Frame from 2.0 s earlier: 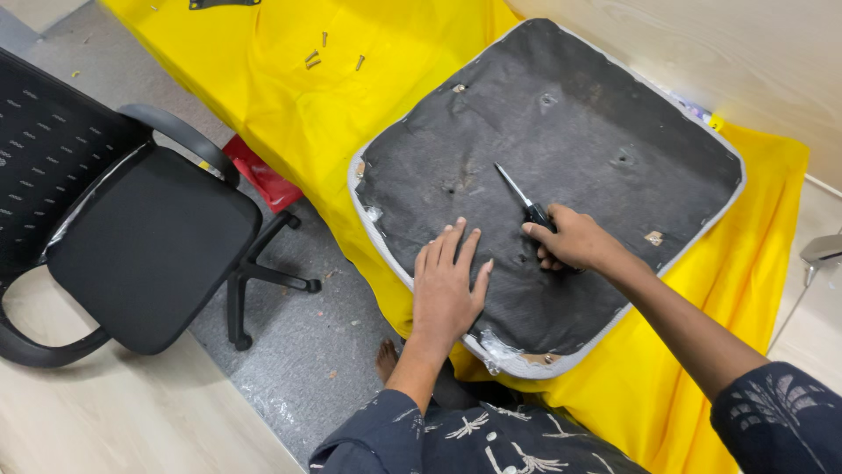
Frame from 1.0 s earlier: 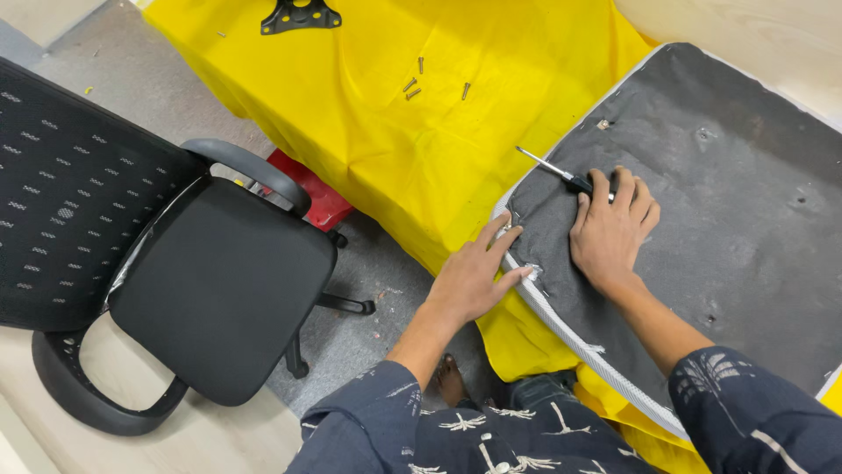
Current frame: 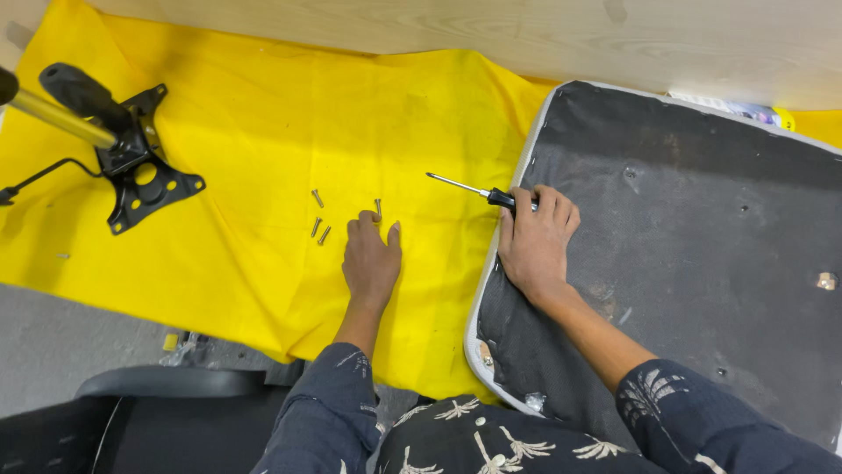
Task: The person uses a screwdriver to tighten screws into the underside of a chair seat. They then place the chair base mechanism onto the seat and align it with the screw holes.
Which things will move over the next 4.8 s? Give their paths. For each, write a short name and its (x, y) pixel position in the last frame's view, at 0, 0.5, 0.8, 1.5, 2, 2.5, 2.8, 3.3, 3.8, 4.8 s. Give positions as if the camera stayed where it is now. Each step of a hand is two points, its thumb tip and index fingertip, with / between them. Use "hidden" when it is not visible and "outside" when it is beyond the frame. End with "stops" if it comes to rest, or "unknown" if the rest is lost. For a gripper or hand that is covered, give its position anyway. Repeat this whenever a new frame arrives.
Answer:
black-handled screwdriver: (489, 195) (427, 200) (429, 197) (467, 212) (574, 237) (670, 258) (635, 241) (638, 230) (638, 232) (640, 202)
silver screw: (378, 208) (374, 202) (369, 199) (402, 203) (470, 196) (528, 209) (551, 211) (595, 200) (617, 183) (620, 180)
left hand: (396, 230)/(375, 221) (382, 211)/(378, 195) (379, 208)/(364, 189) (407, 209)/(409, 200) (478, 203)/(475, 195) (533, 217)/(535, 202) (549, 222)/(549, 207) (590, 206)/(579, 198) (608, 189)/(602, 182) (617, 189)/(611, 181)
right hand: (504, 213)/(515, 190) (444, 208)/(448, 190) (446, 208)/(450, 190) (482, 222)/(490, 206) (576, 249)/(597, 236) (664, 275)/(688, 272) (639, 273)/(659, 248) (640, 258)/(659, 243) (631, 259)/(654, 246) (631, 229)/(659, 226)

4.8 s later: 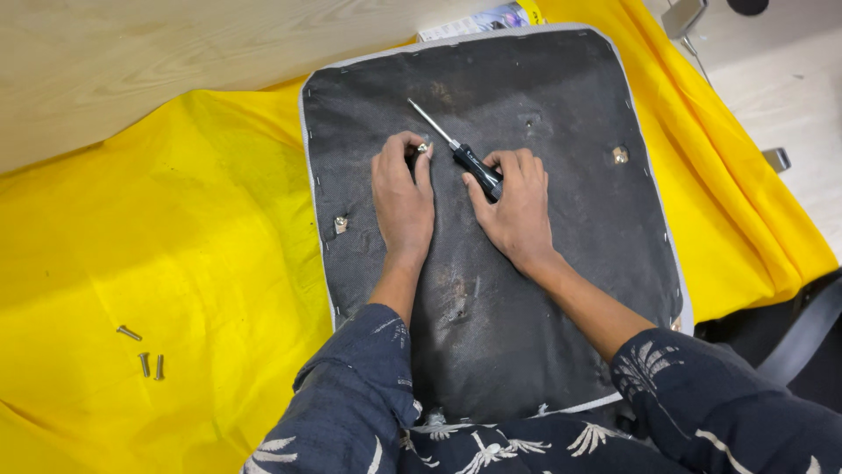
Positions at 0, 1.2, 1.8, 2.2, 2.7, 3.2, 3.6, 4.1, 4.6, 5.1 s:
black-handled screwdriver: (458, 150) (473, 154) (490, 146) stops
silver screw: (421, 149) (436, 155) (422, 145) (415, 144) (416, 149) (419, 134) (416, 133) (416, 131) (423, 139) (420, 136)
left hand: (429, 151)/(421, 145) (443, 156)/(439, 151) (429, 142)/(425, 137) (421, 145)/(416, 140) (423, 149)/(418, 146) (428, 138)/(415, 136) (425, 138)/(411, 134) (419, 142)/(413, 127) (429, 144)/(423, 141) (424, 142)/(407, 127)
right hand: (463, 180)/(485, 163) (489, 193)/(494, 153) (501, 187)/(505, 146) (504, 184)/(507, 145) (507, 183)/(511, 144) stops

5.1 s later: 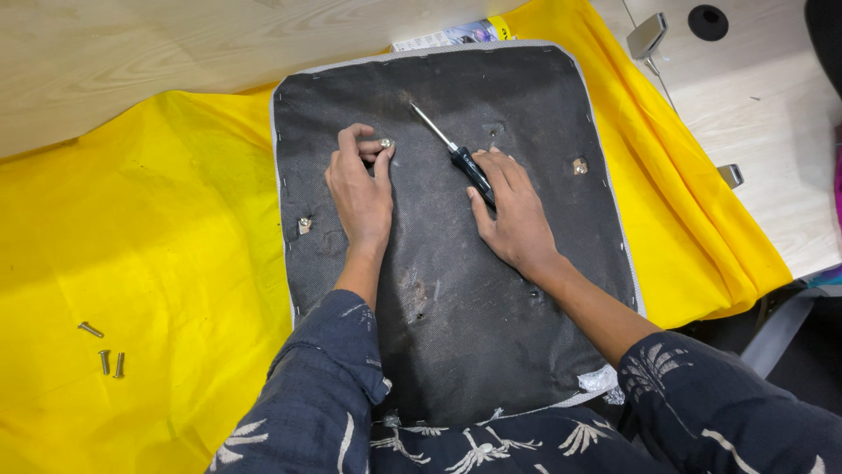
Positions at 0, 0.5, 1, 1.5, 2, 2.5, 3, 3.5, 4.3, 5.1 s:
black chair seat with grey edge: (453, 240) (453, 240) (453, 240) (453, 240) (453, 240) (453, 240) (453, 240) (498, 237) (492, 254) (523, 204)
black-handled screwdriver: (457, 153) (458, 152) (458, 155) (453, 160) (460, 165) (432, 194) (450, 178) (506, 175) (478, 166) (445, 162)
silver screw: (384, 144) (386, 143) (386, 148) (308, 152) (289, 207) (283, 226) (278, 236) (272, 245) (226, 264) (431, 150)
left hand: (388, 149)/(371, 134) (386, 153)/(375, 142) (395, 156)/(381, 153) (319, 151)/(317, 142) (298, 210)/(286, 210) (287, 229)/(285, 228) (271, 247)/(275, 251) (329, 216)/(267, 241) (294, 222)/(218, 261) (471, 157)/(430, 165)
right hand: (469, 192)/(475, 156) (470, 194)/(476, 159) (474, 194)/(477, 160) (472, 199)/(475, 164) (475, 199)/(479, 166) (453, 230)/(453, 193) (482, 207)/(504, 179) (570, 174)/(617, 140) (530, 148)/(566, 112) (505, 68)/(524, 45)

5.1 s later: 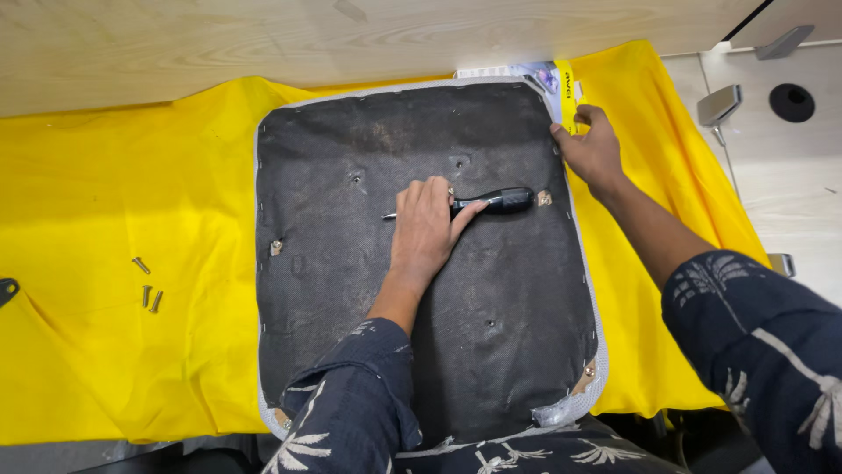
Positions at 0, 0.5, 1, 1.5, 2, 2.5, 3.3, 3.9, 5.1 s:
black-handled screwdriver: (460, 205) (463, 210) (452, 198) (451, 195) (418, 194) (425, 203) (419, 218) (382, 225) (130, 363)
silver screw: (450, 192) (453, 196) (439, 184) (439, 185) (399, 184) (406, 186) (355, 199) (228, 247) (189, 260)
yellow and white product box: (533, 82) (533, 82) (532, 88) (540, 85) (593, 92) (808, 165) stops
left hand: (485, 206)/(448, 205) (488, 210)/(450, 208) (476, 197)/(441, 197) (476, 195)/(440, 200) (434, 192)/(401, 198) (443, 196)/(409, 199) (362, 203)/(356, 201) (232, 251)/(219, 246) (197, 326)/(201, 316)
right hand: (555, 128)/(581, 109) (555, 126)/(555, 126) (554, 120)/(574, 111) (561, 107)/(571, 116) (617, 112)/(641, 110) (617, 136)/(623, 135) (465, 232)/(491, 189) (406, 257)/(427, 212) (236, 372)/(238, 329)

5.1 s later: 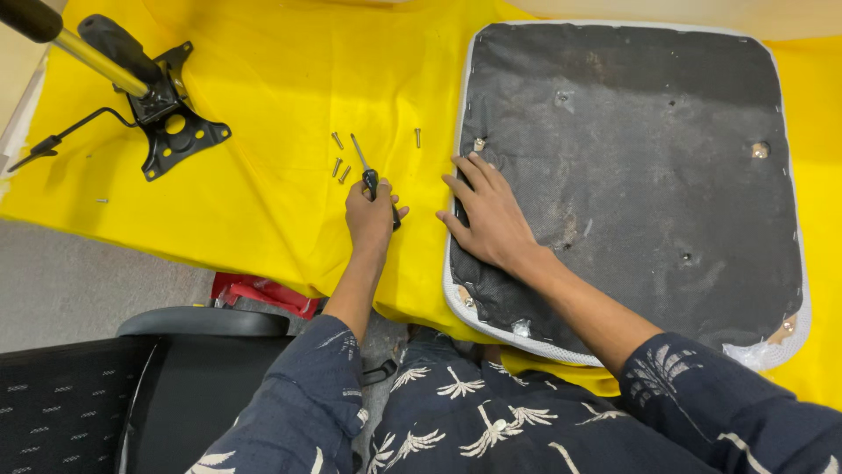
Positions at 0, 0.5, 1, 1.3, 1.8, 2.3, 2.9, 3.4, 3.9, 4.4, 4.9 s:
black-handled screwdriver: (368, 175) (306, 133) (246, 122) (218, 118) stops
black chair base with mounting mechanism: (163, 109) (163, 109) (163, 109) (163, 109) (151, 88) (153, 93) (141, 86) (213, 76) (357, 112) (435, 134) (458, 111)
left hand: (387, 181)/(381, 179) (352, 178)/(335, 152) (213, 157)/(217, 154) (100, 85)/(104, 88) (87, 25)/(71, 24) outside/(79, 35) outside/(60, 15) outside/(145, 1) (346, 10)/(341, 49) (466, 13)/(452, 48) outside/(475, 30)
right hand: (443, 213)/(449, 176) (383, 192)/(392, 164) (310, 184)/(326, 175) (233, 140)/(249, 136) (173, 118)/(182, 81) (157, 102)/(162, 67) (152, 94)/(142, 40) (224, 94)/(216, 22) (367, 141)/(380, 69) (455, 144)/(448, 69) (481, 118)/(472, 63)

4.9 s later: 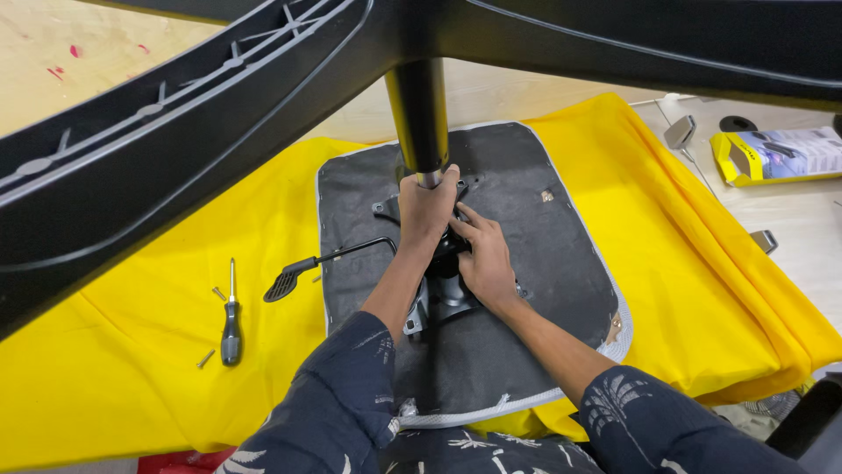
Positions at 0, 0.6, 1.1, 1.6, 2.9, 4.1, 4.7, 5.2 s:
black chair base with mounting mechanism: (443, 253) (474, 228) (493, 212) (494, 225) (483, 245) (483, 238) stops
left hand: (453, 166)/(448, 195) (472, 167)/(465, 187) (446, 278)/(417, 258) (442, 295)/(425, 280) (447, 306)/(435, 290) stops
right hand: (468, 256)/(449, 217) (482, 244)/(473, 203) (521, 272)/(528, 246) (524, 288)/(536, 255) (528, 286)/(539, 268) (522, 293)/(535, 268) stops

